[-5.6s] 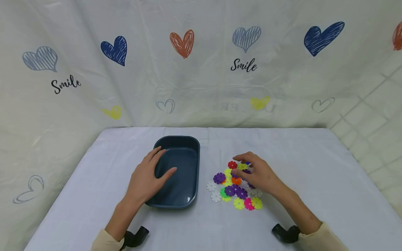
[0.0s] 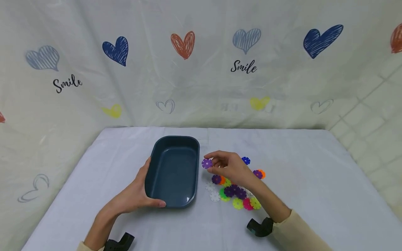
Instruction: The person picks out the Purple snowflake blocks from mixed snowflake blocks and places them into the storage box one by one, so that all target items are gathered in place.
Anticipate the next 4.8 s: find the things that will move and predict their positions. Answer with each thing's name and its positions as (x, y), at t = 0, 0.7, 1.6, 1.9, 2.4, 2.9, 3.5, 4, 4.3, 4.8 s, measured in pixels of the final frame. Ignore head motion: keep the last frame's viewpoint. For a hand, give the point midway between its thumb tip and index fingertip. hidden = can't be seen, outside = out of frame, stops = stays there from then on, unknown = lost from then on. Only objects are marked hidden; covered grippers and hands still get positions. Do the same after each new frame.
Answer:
purple snowflake block: (207, 163) (199, 163) (191, 165) (188, 166) (185, 165) (187, 176) stops
right hand: (211, 165) (203, 164) (195, 167) (192, 168) (189, 167) (192, 166) (200, 169) (208, 172) (212, 171) (218, 171)

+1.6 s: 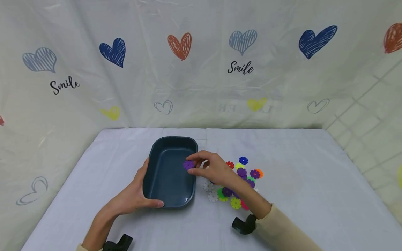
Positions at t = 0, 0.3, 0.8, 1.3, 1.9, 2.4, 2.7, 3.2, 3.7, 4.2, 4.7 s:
purple snowflake block: (188, 165) (186, 166) (182, 166) (185, 177) stops
right hand: (193, 167) (190, 168) (187, 167) (190, 166) (198, 169) (206, 172) (210, 171) (216, 171) (221, 173) (222, 180) (221, 182)

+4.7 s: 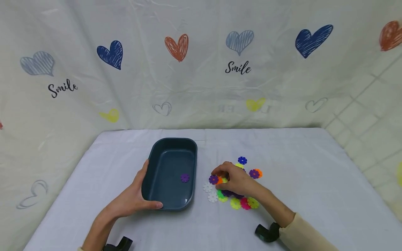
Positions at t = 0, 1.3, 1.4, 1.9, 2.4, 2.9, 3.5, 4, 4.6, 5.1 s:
purple snowflake block: (214, 179) (212, 173) (212, 172) (210, 165) (205, 161) (199, 162) (194, 161) (191, 162) (189, 162) (188, 160)
right hand: (220, 183) (217, 176) (217, 174) (215, 167) (209, 163) (204, 163) (199, 163) (196, 163) (193, 164) (192, 161)

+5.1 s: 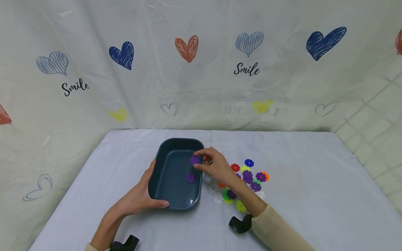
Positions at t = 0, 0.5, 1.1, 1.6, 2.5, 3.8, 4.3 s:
purple snowflake block: (195, 160) (188, 169) stops
right hand: (199, 162) (200, 162) (208, 164) (215, 167) (222, 172) (234, 186) (239, 190)

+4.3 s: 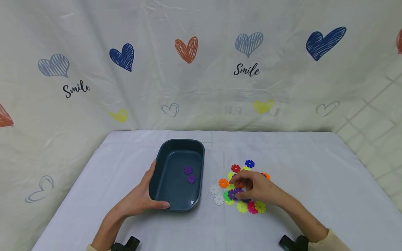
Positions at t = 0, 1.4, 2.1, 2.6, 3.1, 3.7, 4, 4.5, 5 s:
purple snowflake block: (233, 195) (233, 194) (230, 186) (228, 179) (224, 175) (219, 173) (215, 173) (209, 173) (205, 174)
right hand: (239, 191) (238, 196) (236, 189) (233, 182) (229, 178) (224, 177) (220, 175) (214, 175) (210, 175)

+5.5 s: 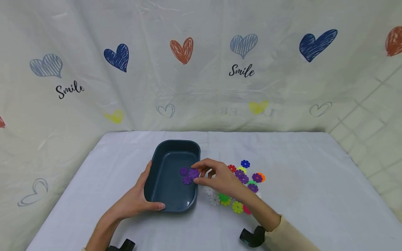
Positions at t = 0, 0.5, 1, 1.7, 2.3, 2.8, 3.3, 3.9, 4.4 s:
purple snowflake block: (194, 174) (189, 177) (187, 179) (187, 198) stops
right hand: (199, 175) (192, 178) (191, 179) (198, 178) (210, 180) (218, 180) (226, 182) (235, 184) (237, 188)

